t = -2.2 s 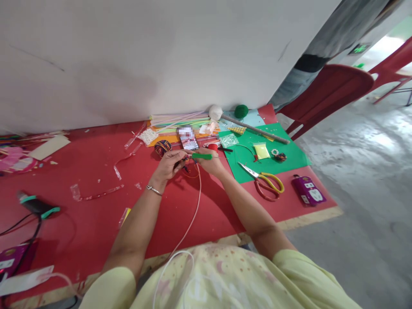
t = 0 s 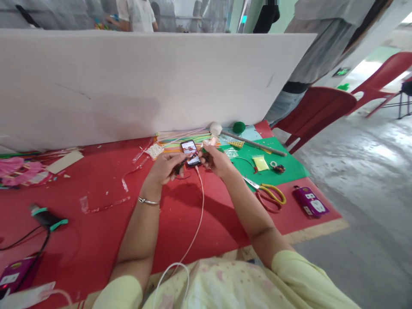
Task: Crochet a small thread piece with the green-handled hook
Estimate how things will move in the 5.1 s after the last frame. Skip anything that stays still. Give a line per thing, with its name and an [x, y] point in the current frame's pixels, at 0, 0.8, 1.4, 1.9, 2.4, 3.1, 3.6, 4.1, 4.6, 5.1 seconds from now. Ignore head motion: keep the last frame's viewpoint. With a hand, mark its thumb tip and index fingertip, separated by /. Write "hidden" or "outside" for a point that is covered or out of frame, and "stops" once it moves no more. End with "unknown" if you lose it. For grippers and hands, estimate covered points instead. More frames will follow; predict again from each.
green-handled crochet hook: [205, 153] [219, 150] [222, 151] [221, 151] [224, 150] [218, 155] [219, 156] [216, 159] stops
small multicoloured crochet piece: [201, 159] [201, 160] [207, 162] [206, 161] [209, 159] [202, 161] [199, 161] [197, 161] [193, 160] [193, 159]
left hand: [187, 157]/[190, 159] [195, 160]/[195, 162] [190, 157]/[184, 165] [171, 147]/[184, 154] [189, 156]/[192, 163] [197, 156]/[173, 133] [192, 156]/[172, 134] stops
right hand: [203, 140]/[202, 152] [204, 140]/[200, 152] [206, 142]/[203, 157] [205, 143]/[201, 157] [207, 141]/[204, 156] [202, 145]/[200, 159] [204, 145]/[199, 157] [200, 148]/[198, 159] stops

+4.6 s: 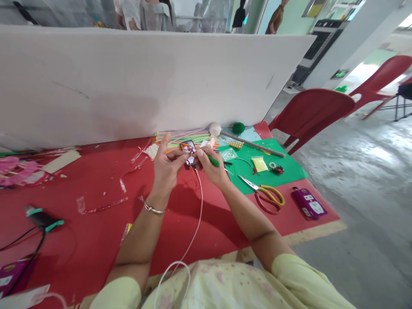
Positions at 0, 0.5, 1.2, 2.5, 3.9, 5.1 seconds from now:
green-handled crochet hook: [213, 160] [213, 160] [215, 158] [216, 156] [212, 163] [201, 172]
left hand: [190, 155]/[169, 133] [190, 156]/[169, 133] [189, 158]/[181, 137] [185, 160]/[181, 141] [183, 159]/[176, 138] [184, 158]/[175, 136]
right hand: [199, 151]/[195, 158] [198, 150]/[195, 160] [207, 147]/[196, 158] [202, 149]/[199, 160] [196, 156]/[195, 169] [185, 169]/[188, 163]

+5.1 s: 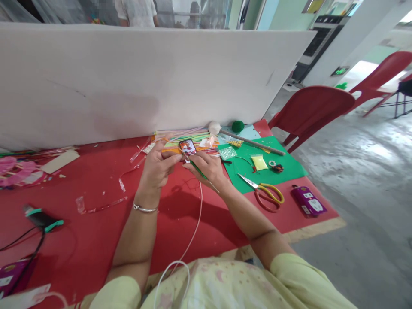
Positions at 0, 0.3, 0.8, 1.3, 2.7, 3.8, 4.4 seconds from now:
green-handled crochet hook: [200, 171] [199, 171] [203, 169] [213, 163] [201, 186] [217, 198] [213, 185]
small multicoloured crochet piece: [185, 160] [184, 159] [183, 163] [191, 171] [186, 171] [186, 191] [193, 197]
left hand: [182, 157]/[173, 135] [183, 156]/[174, 136] [179, 161]/[177, 142] [181, 162]/[182, 146] [187, 164]/[164, 141] [183, 188]/[182, 162] [193, 183]/[186, 158]
right hand: [184, 168]/[187, 162] [183, 169]/[188, 162] [188, 172]/[187, 162] [195, 161]/[190, 169] [189, 175]/[185, 173] [201, 199]/[190, 190] [205, 178]/[194, 188]

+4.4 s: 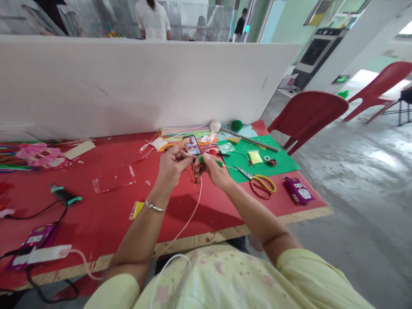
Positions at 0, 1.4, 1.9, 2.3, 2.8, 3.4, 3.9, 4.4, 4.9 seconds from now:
green-handled crochet hook: [210, 161] [205, 164] [209, 167] [215, 169] [218, 174] [224, 173] [218, 164] [220, 168] [221, 172]
left hand: [195, 158]/[190, 141] [186, 157]/[186, 143] [188, 162]/[190, 149] [189, 162]/[192, 150] [192, 164]/[195, 152] [195, 170]/[199, 157] [202, 161]/[198, 148] [197, 162]/[195, 149] [192, 170]/[196, 159]
right hand: [205, 154]/[196, 164] [203, 159]/[187, 163] [203, 173]/[193, 164] [206, 174]/[198, 165] [206, 173]/[204, 169] [214, 176]/[206, 174] [213, 156]/[201, 157] unknown

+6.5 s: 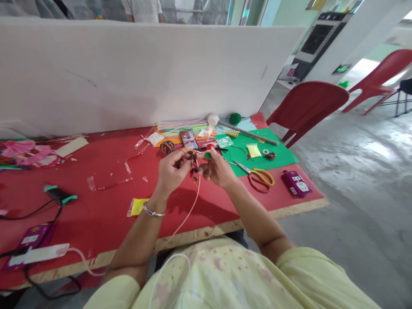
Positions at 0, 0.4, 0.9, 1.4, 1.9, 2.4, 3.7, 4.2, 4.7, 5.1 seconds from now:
small multicoloured crochet piece: [194, 168] [193, 172] [194, 164] [197, 162] [195, 163] [194, 164] [200, 172] [201, 172] stops
left hand: [191, 161]/[192, 155] [197, 157]/[195, 146] [195, 157]/[191, 147] [194, 157]/[190, 145] [193, 158]/[188, 144] [194, 159]/[189, 145] [193, 167]/[197, 157] stops
right hand: [210, 147]/[200, 156] [207, 149]/[197, 160] [212, 145]/[200, 160] [209, 150]/[197, 159] [208, 150]/[195, 159] [209, 149]/[196, 158] [206, 152]/[205, 161] [206, 154]/[206, 165] stops

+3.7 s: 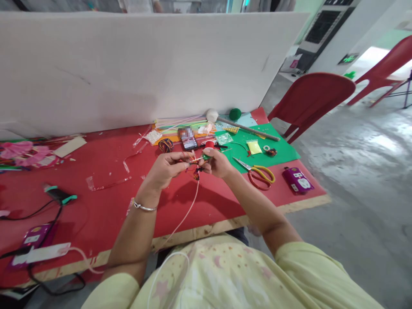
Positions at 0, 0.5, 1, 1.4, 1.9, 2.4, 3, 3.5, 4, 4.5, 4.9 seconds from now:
green-handled crochet hook: [206, 158] [208, 158] [209, 158] [211, 157] [212, 157] [212, 158] [200, 173] [209, 172] [206, 161] [206, 161] [202, 171]
small multicoloured crochet piece: [197, 171] [199, 171] [200, 171] [201, 170] [200, 169] [200, 168] [189, 163] [188, 167] [189, 178] [191, 169] [189, 164]
left hand: [190, 166]/[194, 155] [190, 166]/[195, 156] [190, 167]/[195, 157] [189, 166]/[193, 157] [188, 166]/[192, 156] [189, 165]/[192, 159] [187, 160]/[187, 151] [183, 167]/[186, 161] [192, 163]/[194, 158] [190, 159]/[187, 150] [191, 156]/[187, 149]
right hand: [203, 150]/[202, 160] [204, 152]/[204, 163] [204, 152]/[204, 164] [202, 153]/[202, 165] [202, 153]/[198, 165] [201, 155]/[198, 167] [190, 170]/[191, 163] [198, 174]/[190, 168] [204, 152]/[195, 167] [203, 152]/[191, 163] [193, 162]/[191, 165]

